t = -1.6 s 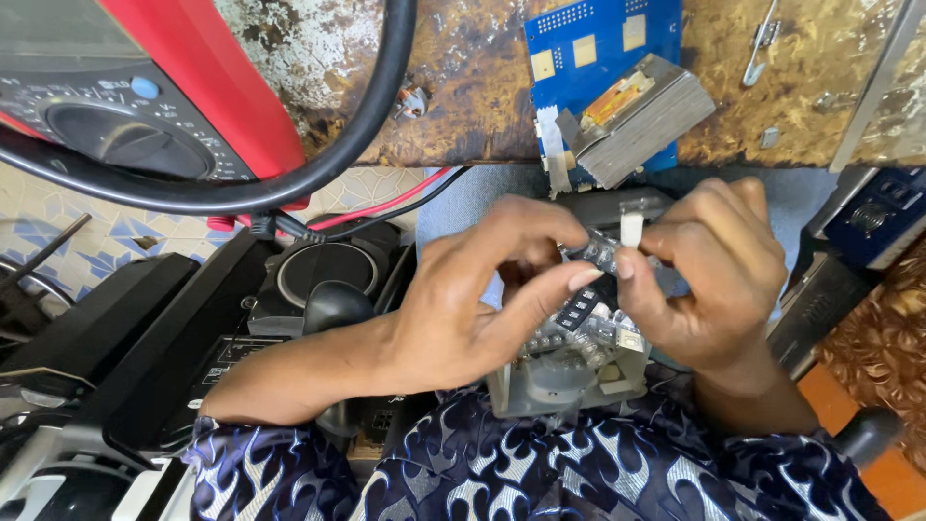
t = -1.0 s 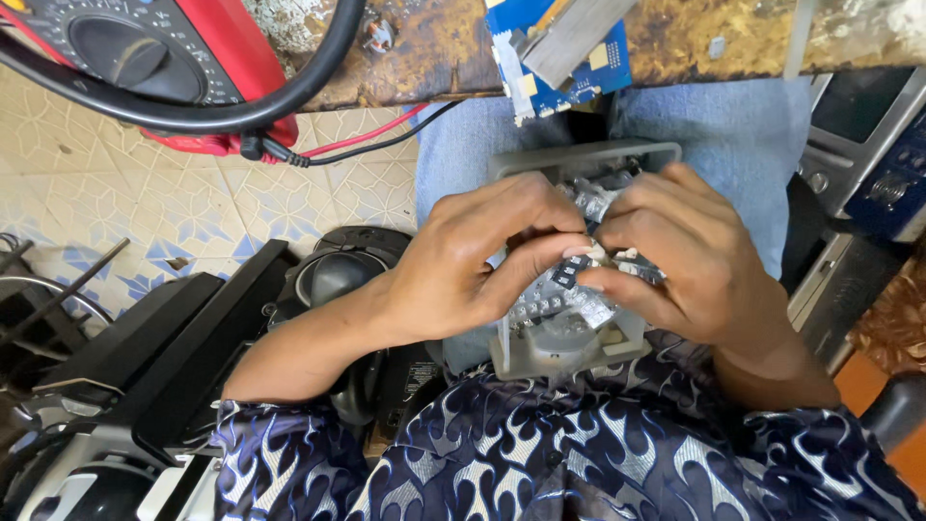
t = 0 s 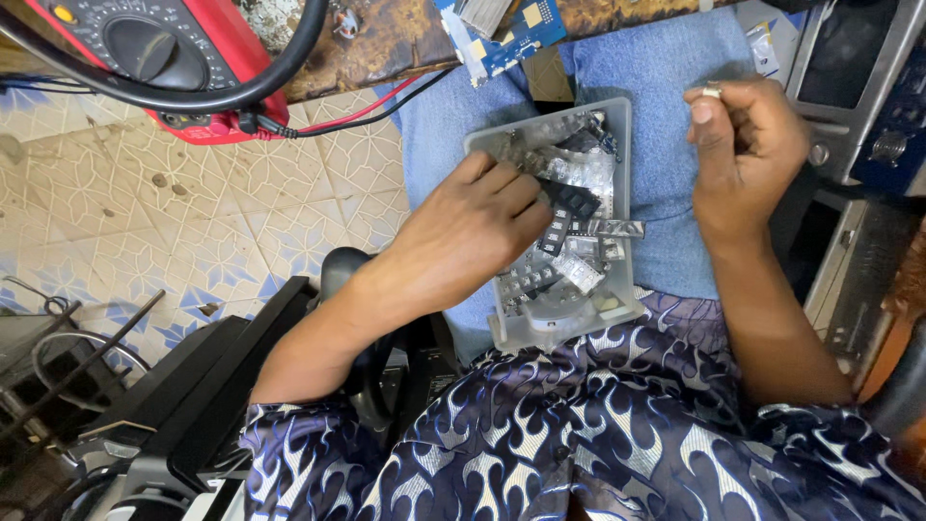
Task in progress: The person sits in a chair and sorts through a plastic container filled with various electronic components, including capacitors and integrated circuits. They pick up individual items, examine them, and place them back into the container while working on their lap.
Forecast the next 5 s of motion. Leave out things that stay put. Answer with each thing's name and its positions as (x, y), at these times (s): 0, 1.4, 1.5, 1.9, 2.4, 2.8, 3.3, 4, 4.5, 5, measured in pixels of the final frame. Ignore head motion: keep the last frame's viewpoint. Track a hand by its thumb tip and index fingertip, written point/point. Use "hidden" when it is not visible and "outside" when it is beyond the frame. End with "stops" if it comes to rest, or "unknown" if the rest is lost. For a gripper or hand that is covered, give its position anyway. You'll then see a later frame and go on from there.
small white and metal connector: (709, 93) (693, 89) stops
black component tape strip: (556, 230) (514, 154) (515, 159) (517, 165) (519, 173) (520, 180) (497, 178) (506, 171) (494, 182) (498, 181)
left hand: (523, 213)/(514, 231) (559, 257)/(528, 242) (558, 250)/(528, 240) (568, 256)/(546, 222) (535, 252)/(533, 247) (582, 286)/(567, 267) (563, 277)/(538, 260) (541, 252)/(510, 250) (557, 247)/(551, 242) (536, 250)/(553, 240)
right hand: (705, 100)/(693, 101) (687, 94)/(685, 110) (687, 92)/(686, 111) (686, 95)/(685, 110) (683, 93)/(684, 107) (688, 92)/(684, 115) (686, 94)/(679, 111) (682, 96)/(681, 116) stops

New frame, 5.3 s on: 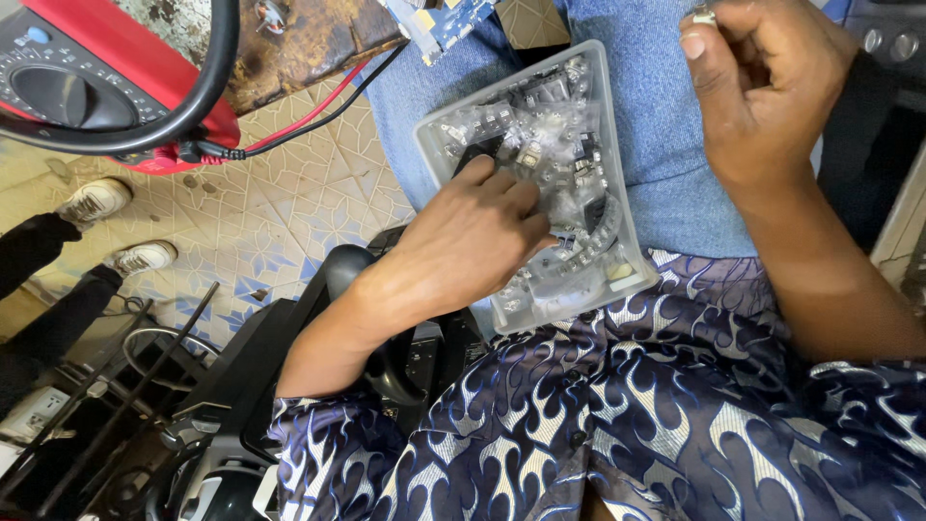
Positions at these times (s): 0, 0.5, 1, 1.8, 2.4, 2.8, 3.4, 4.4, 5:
small white and metal connector: (703, 16) (702, 17) (703, 18) (705, 17) (706, 22) (706, 22) (715, 7) outside hidden
left hand: (552, 243)/(520, 240) (519, 217)/(519, 229) (520, 198)/(535, 198) (542, 235)/(559, 236) (506, 241)/(506, 265) (505, 218)/(521, 228) (550, 245)/(553, 237) (586, 330)/(554, 321) (630, 338)/(602, 245)
right hand: (692, 27)/(696, 49) (694, 32)/(694, 49) (695, 27)/(696, 47) (693, 30)/(694, 51) (698, 31)/(699, 57) (695, 25)/(708, 71) (708, 19)/(722, 57) (710, 7)/(714, 38) (712, 15)/(732, 68)

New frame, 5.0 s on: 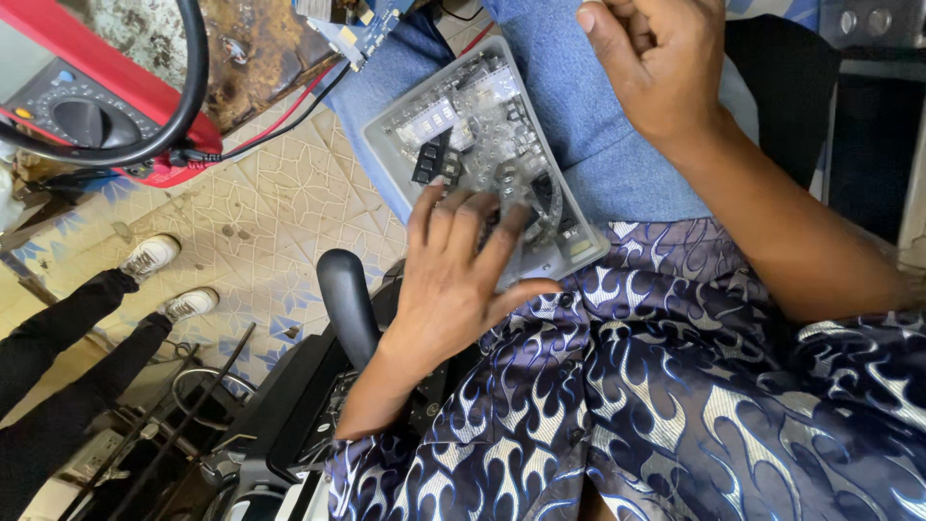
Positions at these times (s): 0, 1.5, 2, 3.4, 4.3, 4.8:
small white and metal connector: hidden (588, 5) outside outside (635, 36) (638, 49)
left hand: (563, 292)/(521, 207) (518, 213)/(532, 188) (543, 214)/(511, 224) (533, 209)/(518, 204) (544, 168)/(519, 178) (542, 171)/(516, 181)
right hand: (586, 5)/(620, 47) (584, 7)/(614, 50) (585, 8)/(604, 38) (585, 11)/outside (608, 29)/(588, 29) (602, 42)/(585, 44)

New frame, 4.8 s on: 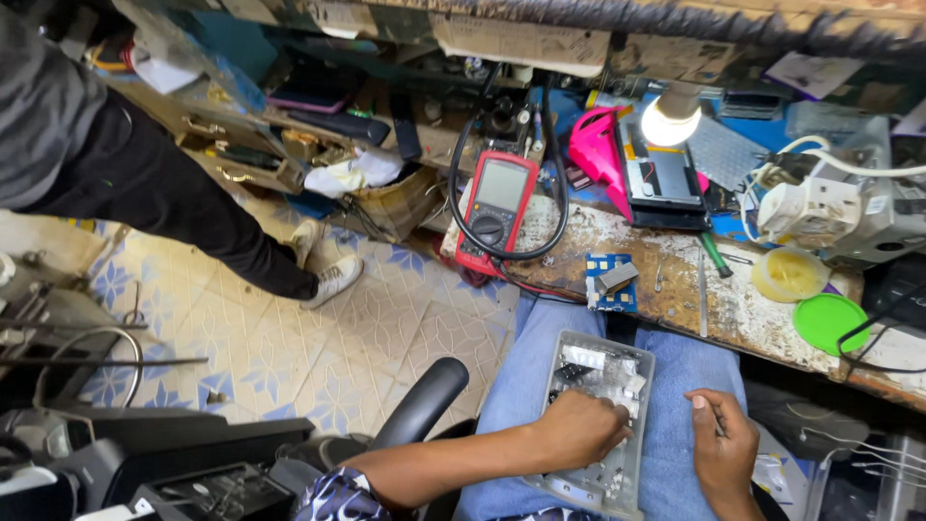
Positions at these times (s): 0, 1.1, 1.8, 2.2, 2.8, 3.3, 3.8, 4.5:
left hand: (630, 433)/(606, 427) (639, 439)/(627, 422) (638, 442)/(631, 416) (636, 444)/(629, 419) (627, 438)/(635, 418) (641, 438)/(639, 412) (642, 439)/(657, 413) (636, 439)/(654, 394)

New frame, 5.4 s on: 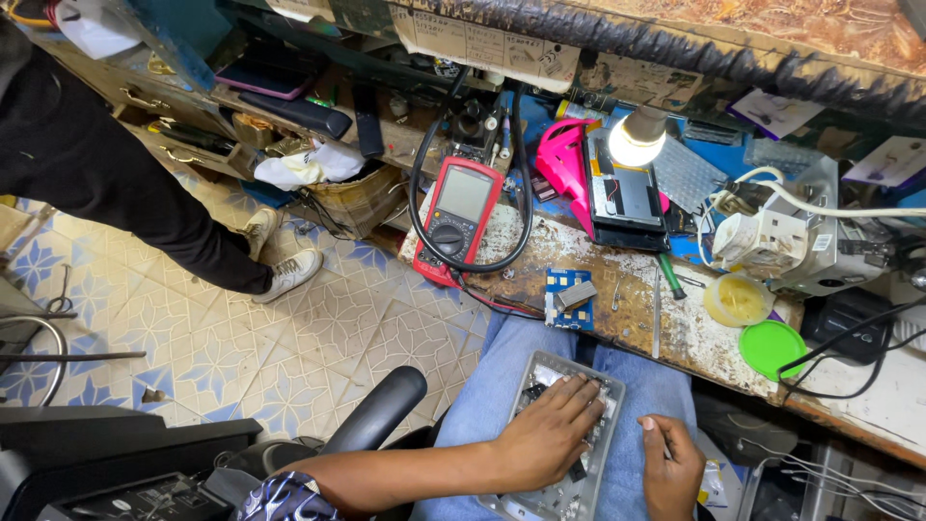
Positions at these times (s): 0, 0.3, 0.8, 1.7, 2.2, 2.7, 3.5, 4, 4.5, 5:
left hand: (586, 448)/(604, 404) (560, 441)/(593, 416) (556, 442)/(574, 429) (574, 439)/(578, 427) (580, 437)/(576, 428) (584, 440)/(574, 425) (584, 444)/(580, 418) (594, 439)/(602, 392) (576, 425)/(611, 407) (587, 436)/(585, 433)

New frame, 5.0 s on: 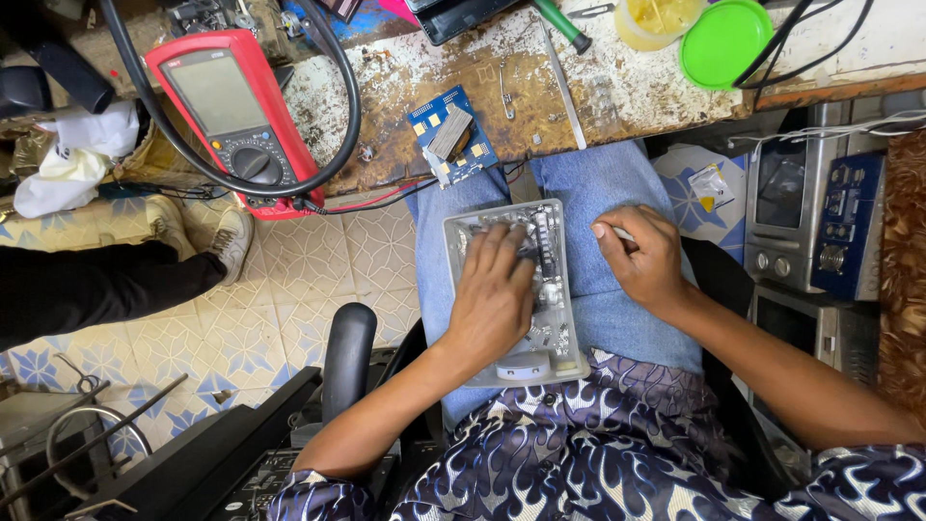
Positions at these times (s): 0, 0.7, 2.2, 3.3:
left hand: (530, 279)/(528, 276) (518, 281)/(549, 249) (521, 273)/(528, 273) (522, 251)/(521, 229)

